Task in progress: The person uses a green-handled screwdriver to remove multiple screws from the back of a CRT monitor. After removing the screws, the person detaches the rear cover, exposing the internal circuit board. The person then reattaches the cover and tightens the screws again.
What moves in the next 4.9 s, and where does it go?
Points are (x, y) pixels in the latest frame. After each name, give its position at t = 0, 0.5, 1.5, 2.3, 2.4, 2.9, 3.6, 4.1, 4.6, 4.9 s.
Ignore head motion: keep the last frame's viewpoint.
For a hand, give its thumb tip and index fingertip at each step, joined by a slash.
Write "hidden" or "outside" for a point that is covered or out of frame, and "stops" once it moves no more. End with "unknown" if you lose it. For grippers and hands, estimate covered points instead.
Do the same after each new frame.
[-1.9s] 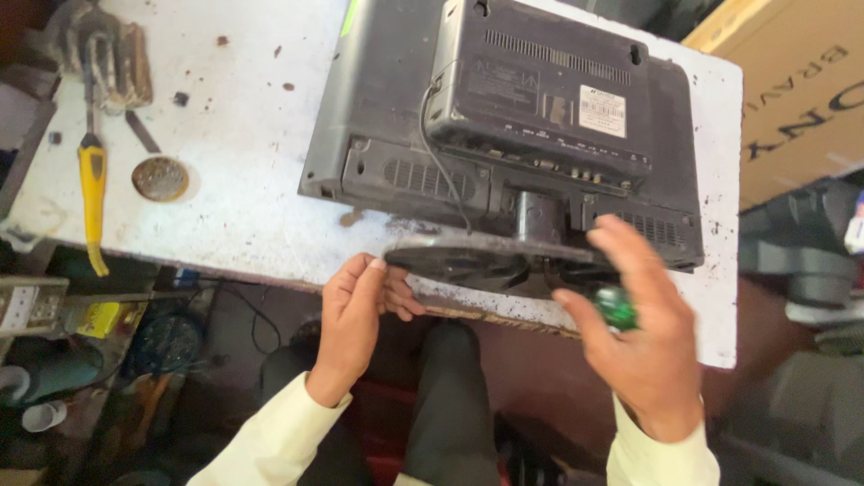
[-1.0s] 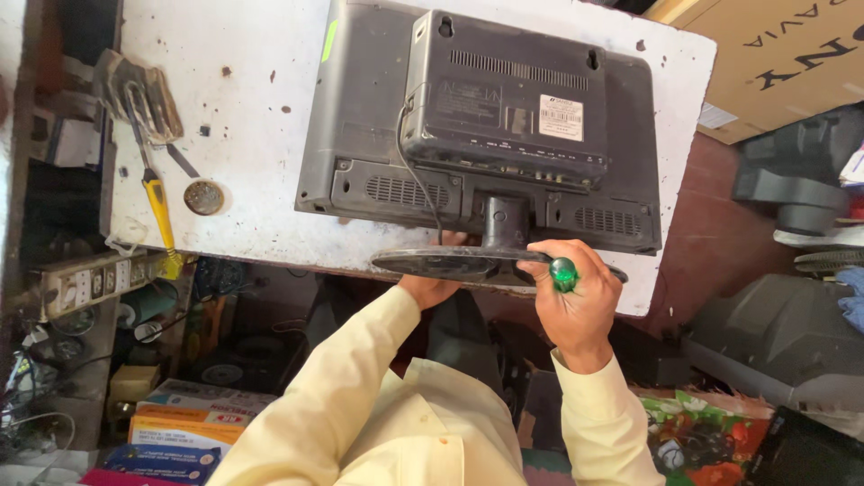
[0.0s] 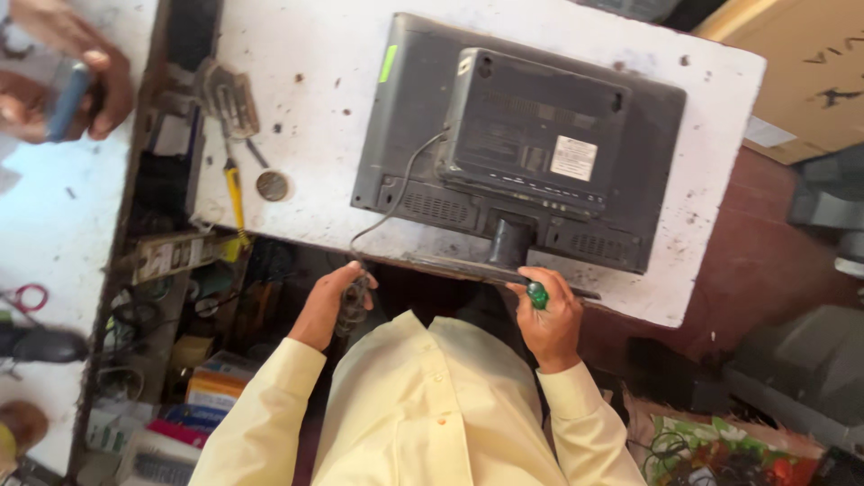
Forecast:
green-handled screwdriver: (536, 293) (522, 323) (515, 206) (453, 183) (442, 187) (450, 177) (429, 182) (453, 181) stops
black power cord: (375, 225) (373, 249) (386, 240) stops
black monitor with stand: (520, 146) (514, 169) (503, 168) stops
left hand: (354, 263)/(371, 286) (380, 299)/(378, 303) (413, 234)/(407, 214) (438, 203)/(440, 175) (442, 201)/(443, 172) (437, 182)/(436, 183) (440, 181)/(427, 185) (447, 191)/(457, 184) (458, 194)/(448, 187) (465, 195)/(452, 169)
right hand: (527, 285)/(525, 269) (512, 314)/(508, 293) (524, 206)/(557, 189) (449, 187)/(449, 175) (457, 163)/(445, 183) (444, 174)/(441, 176) (445, 185)/(428, 164) (447, 198)/(438, 161) (449, 193)/(439, 160) (456, 177)/(449, 141)

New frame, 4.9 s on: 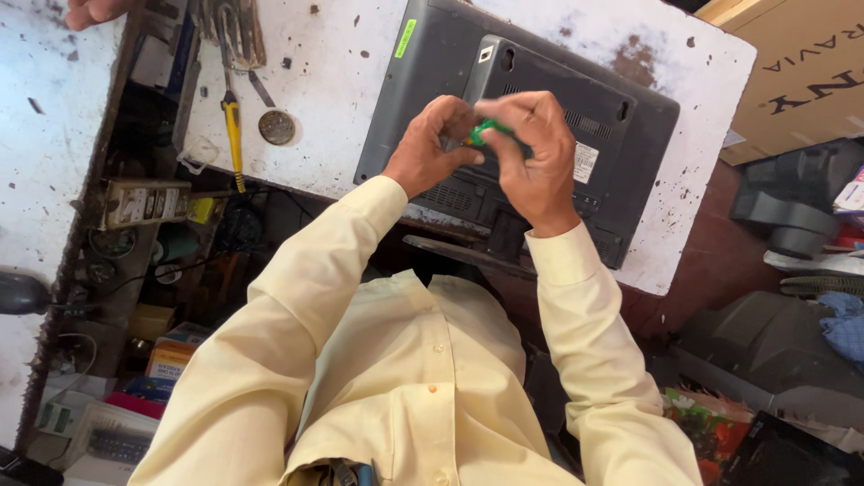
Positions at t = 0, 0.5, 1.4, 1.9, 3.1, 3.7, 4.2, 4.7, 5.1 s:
green-handled screwdriver: (479, 135) (487, 133) (501, 133) (597, 151) (515, 33) (507, 18) (511, 11) (511, 28) (504, 27)
left hand: (479, 152)/(469, 123) (460, 151)/(451, 137) (450, 147)/(443, 143) (403, 111)/(401, 112) (437, 103)/(435, 80) (486, 44)/(493, 30) (478, 43)/(494, 34) (494, 56)/(490, 40) (486, 46)/(502, 37)
right hand: (481, 128)/(481, 86) (457, 137)/(466, 118) (474, 138)/(486, 115) (568, 142)/(586, 125) (487, 25)/(501, 26) outside outside (500, 6)/outside (505, 9)/outside

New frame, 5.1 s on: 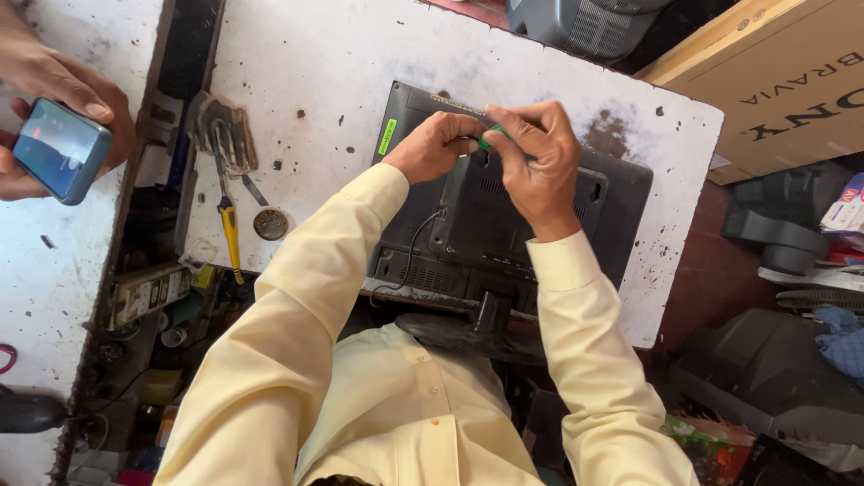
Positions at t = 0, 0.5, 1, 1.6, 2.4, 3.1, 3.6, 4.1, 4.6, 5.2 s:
green-handled screwdriver: (487, 140) (481, 137) (486, 140) (489, 141) (530, 144) (687, 210) (682, 170) (652, 150) stops
left hand: (473, 147)/(487, 139) (475, 147)/(479, 138) (477, 154)/(485, 143) (478, 139)/(470, 126) (455, 137)/(444, 136) (389, 158)/(391, 150) (407, 165)/(414, 163) (496, 153)/(501, 148) (614, 166)/(625, 144) (634, 170)/(635, 159)
right hand: (487, 138)/(488, 101) (474, 144)/(476, 106) (481, 140)/(482, 109) (457, 146)/(472, 126) (513, 141)/(523, 125) (680, 198)/(688, 190) (668, 168)/(720, 163) (627, 150)/(672, 128) (660, 149)/(684, 137) (697, 139)/(675, 143)

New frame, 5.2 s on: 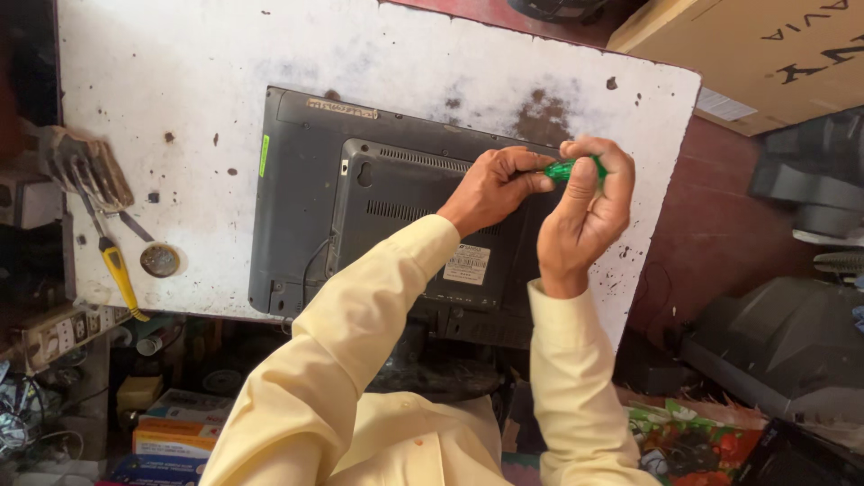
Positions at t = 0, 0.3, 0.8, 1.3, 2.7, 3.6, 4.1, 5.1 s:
green-handled screwdriver: (558, 171) (548, 178) (552, 183) (556, 176) (555, 188) (616, 218) (592, 218) (563, 215)
left hand: (550, 183)/(554, 167) (550, 197)/(545, 188) (553, 196)/(541, 178) (533, 187)/(539, 177) (523, 190)/(518, 166) (523, 180)/(508, 170) (513, 164)/(524, 162) (545, 215)/(523, 203)
right hand: (586, 166)/(572, 163) (575, 149)/(570, 192) (557, 188)/(556, 171) (553, 189)/(572, 150) (522, 192)/(540, 169) (581, 208)/(601, 200) (557, 206)/(566, 205) (552, 230)/(585, 199)

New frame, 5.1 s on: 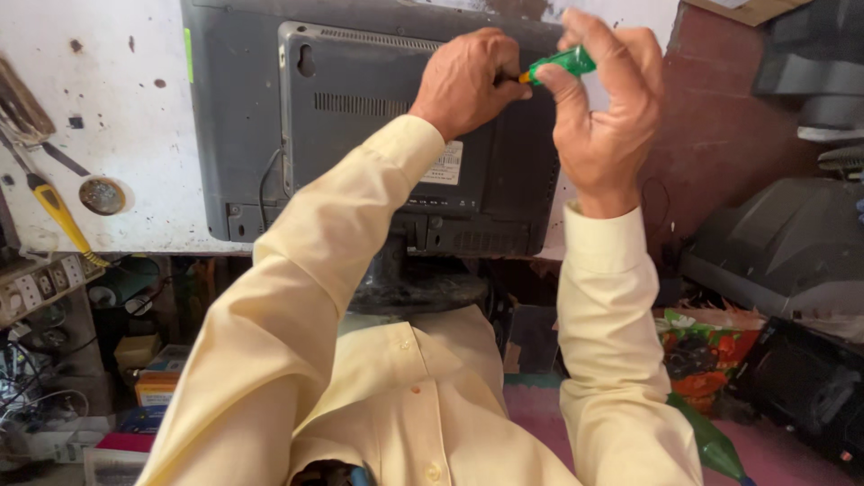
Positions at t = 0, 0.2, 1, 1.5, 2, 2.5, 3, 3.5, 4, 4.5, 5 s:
green-handled screwdriver: (547, 70) (547, 68) (556, 76) (555, 78) (602, 92) (565, 239) (538, 225) (515, 212) (508, 203) (499, 202) (510, 219)
left hand: (529, 90)/(503, 77) (525, 88)/(538, 55) (518, 75)/(511, 57) (502, 106)/(505, 70) (498, 80)/(498, 68) (549, 56)/(531, 58) (472, 162)/(487, 160) (489, 202)/(490, 199) (495, 200)/(493, 195) (498, 214)/(487, 197) (496, 216)/(501, 193)
right hand: (532, 69)/(568, 17) (536, 78)/(575, 13) (512, 67)/(531, 40) (520, 75)/(545, 49) (567, 87)/(596, 66) (540, 228)/(559, 221) (510, 215)/(532, 213) (504, 213)/(513, 201) (521, 191)/(524, 230) (501, 211)/(510, 188) (529, 239)/(524, 216)

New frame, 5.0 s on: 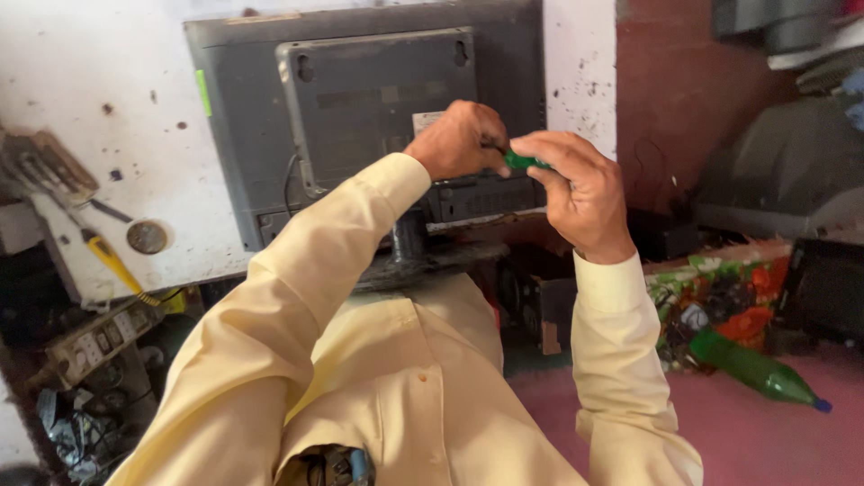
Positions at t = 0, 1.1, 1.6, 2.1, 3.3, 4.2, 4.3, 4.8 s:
green-handled screwdriver: (517, 161) (521, 154) (530, 158) (547, 158) (608, 157) outside outside outside
left hand: (505, 171)/(506, 150) (504, 169)/(506, 149) (505, 170)/(501, 153) (482, 186)/(491, 155) (431, 97)/(429, 112) (301, 73)/(278, 42) (298, 65)/(277, 30) (318, 18)/(312, 2)
right hand: (536, 163)/(527, 138) (531, 164)/(527, 123) (511, 176)/(544, 128) (516, 165)/(530, 143) (596, 150)/(611, 138) outside outside outside

